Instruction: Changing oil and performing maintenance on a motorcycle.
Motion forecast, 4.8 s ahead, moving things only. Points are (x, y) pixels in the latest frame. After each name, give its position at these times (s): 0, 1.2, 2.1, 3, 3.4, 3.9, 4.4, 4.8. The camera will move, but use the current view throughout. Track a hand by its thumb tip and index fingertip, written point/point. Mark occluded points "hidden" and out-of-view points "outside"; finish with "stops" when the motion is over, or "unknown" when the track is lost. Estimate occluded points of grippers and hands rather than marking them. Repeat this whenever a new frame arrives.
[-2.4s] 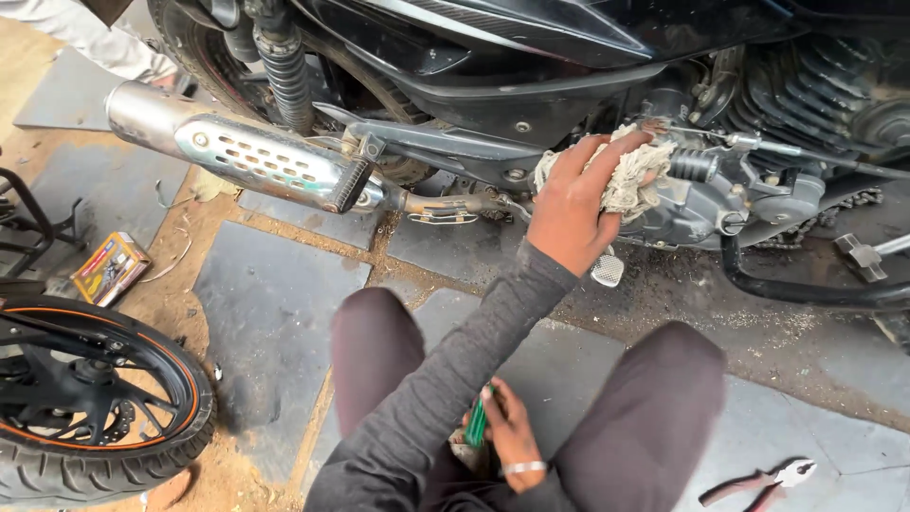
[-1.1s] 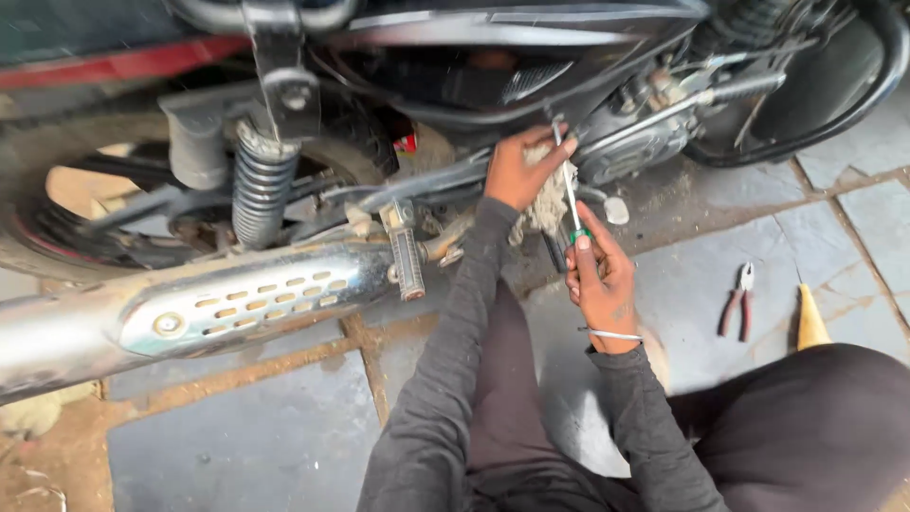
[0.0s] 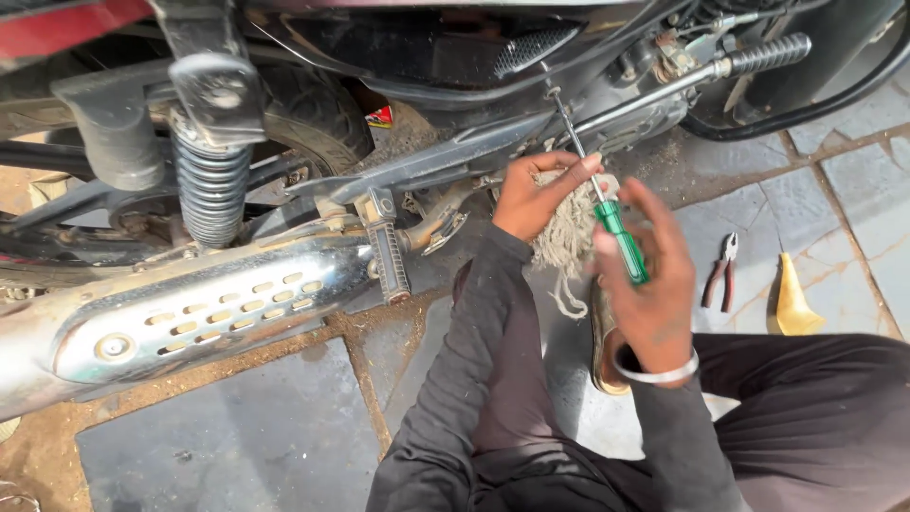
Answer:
dirty white cotton rag: (569, 230) (587, 228) (584, 248) (580, 213) (577, 200) (596, 196) (587, 210) (611, 343)
green-handled screwdriver: (599, 195) (630, 181) (678, 185) (622, 192) (614, 201) (616, 217) (688, 344) (675, 362)
small metal screw: (553, 92) (577, 72) (606, 75) (573, 92) (571, 115) (590, 194) (605, 260) (616, 306)
left hand: (592, 166)/(598, 170) (617, 153)/(629, 167) (623, 169)/(605, 195) (597, 131)/(618, 132) (581, 123)/(605, 120) (578, 113)/(597, 106) (573, 137)/(587, 134) (650, 304)/(657, 297)
right hand: (608, 238)/(625, 194) (650, 250)/(612, 229) (676, 287)/(677, 223) (632, 273)/(654, 221) (617, 272)/(638, 226) (613, 258)/(624, 217) (674, 362)/(686, 348) (686, 366)/(689, 355)

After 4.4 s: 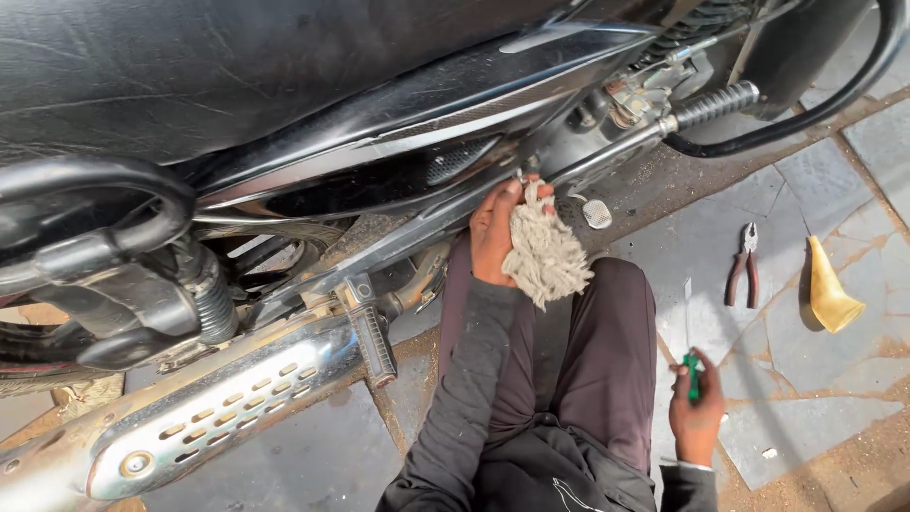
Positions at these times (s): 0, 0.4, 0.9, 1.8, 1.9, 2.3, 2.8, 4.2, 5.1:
dirty white cotton rag: (545, 252) (596, 371) (647, 415) (558, 390) (574, 361) (630, 372) (542, 365) (378, 224) (396, 264)
green-handled screwdriver: (691, 346) (684, 361) (726, 370) (701, 342) (699, 340) (694, 383) stops
black motorcycle side panel: (427, 142) (427, 142) (427, 142) (427, 142) (427, 142) (427, 142) (427, 142) (503, 101) (526, 117)
small metal screw: (584, 279) (605, 321) (659, 385) (673, 310) stops
left hand: (517, 187)/(533, 179) (628, 327)/(637, 317) (698, 394)/(692, 378) (557, 391)/(566, 367) (578, 369)/(579, 343) (641, 376)/(611, 298) (512, 348)/(526, 331) (312, 165)/(288, 135) (326, 196)/(299, 169)
right hand: (678, 366)/(690, 349) (696, 365)/(699, 352) (698, 391)/(698, 379) (698, 318)/(698, 319) (716, 337)/(708, 334) (631, 343)/(623, 321) (560, 391)/(542, 362) outside (821, 29)/outside

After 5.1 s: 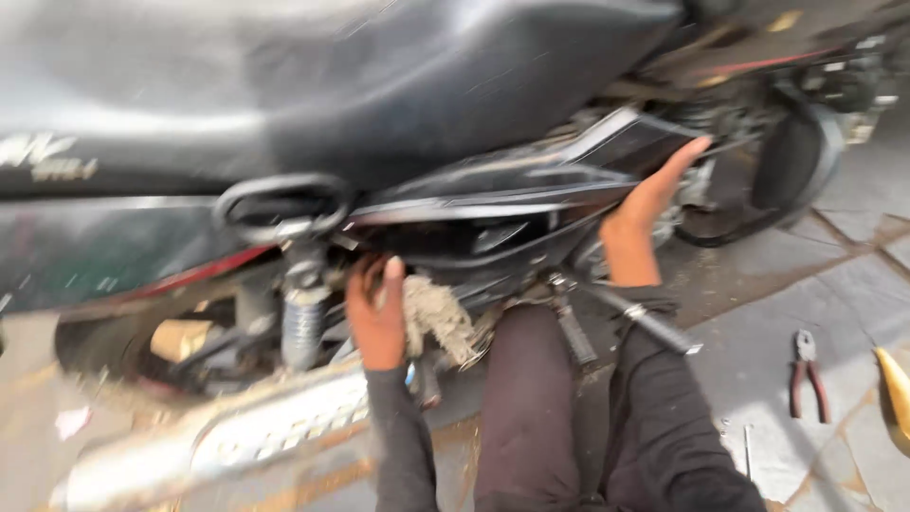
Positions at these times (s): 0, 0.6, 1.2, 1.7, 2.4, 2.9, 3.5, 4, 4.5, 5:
dirty white cotton rag: (437, 316) (404, 298) (433, 346) (457, 474) (606, 360) (645, 388) (614, 401) (642, 403) (671, 404) (571, 351)
green-handled screwdriver: (748, 462) (748, 462) (748, 462) (748, 462) (748, 462) (747, 454) (818, 489) (776, 380) (693, 385) (595, 343)
black motorcycle side panel: (519, 206) (514, 201) (559, 238) (711, 425) outside (858, 496) stops
kick-start lever with rubber grip: (626, 309) (626, 309) (626, 309) (626, 309) (626, 309) (626, 309) (626, 309) (623, 233) (651, 219) (651, 219)
left hand: (392, 264)/(373, 251) (365, 270)/(366, 278) (447, 319)/(421, 305) outside (631, 364)/(643, 299) (626, 367)/(612, 340) (618, 407)/(604, 377) (738, 187)/(732, 167) (676, 400)/(666, 384) (570, 326)/(556, 293)
right hand: (706, 150)/(670, 126) (689, 123)/(665, 91) (731, 169)/(712, 130) unknown

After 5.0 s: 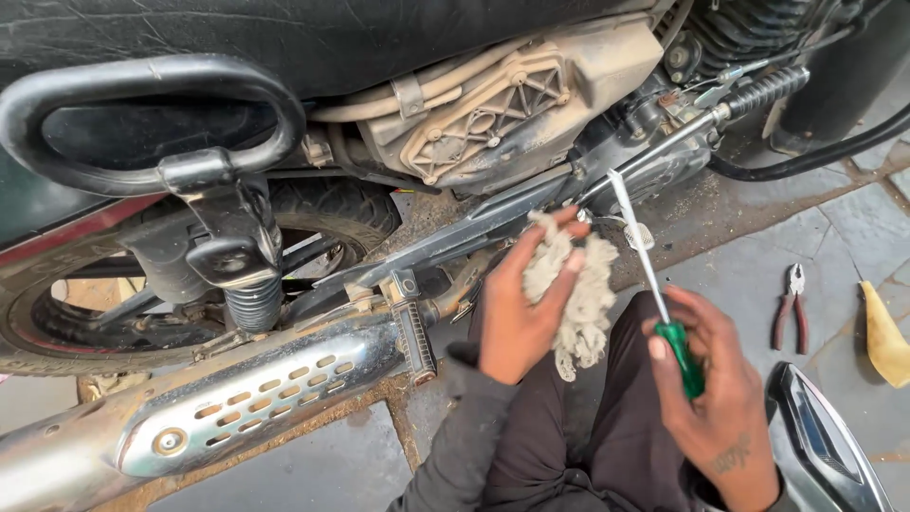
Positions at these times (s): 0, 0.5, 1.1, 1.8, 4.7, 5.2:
dirty white cotton rag: (576, 292) (568, 234) (604, 264) (621, 256) hidden hidden
green-handled screwdriver: (658, 302) (402, 209) (241, 175) (641, 178) hidden hidden
left hand: (580, 260)/(569, 215) (588, 191)/(564, 138) (599, 183)/(628, 210) (619, 172)/(639, 203) unknown
right hand: (649, 342)/(681, 288) (602, 279)/(604, 227) (610, 338)/(633, 309) (686, 353)/(693, 353) unknown

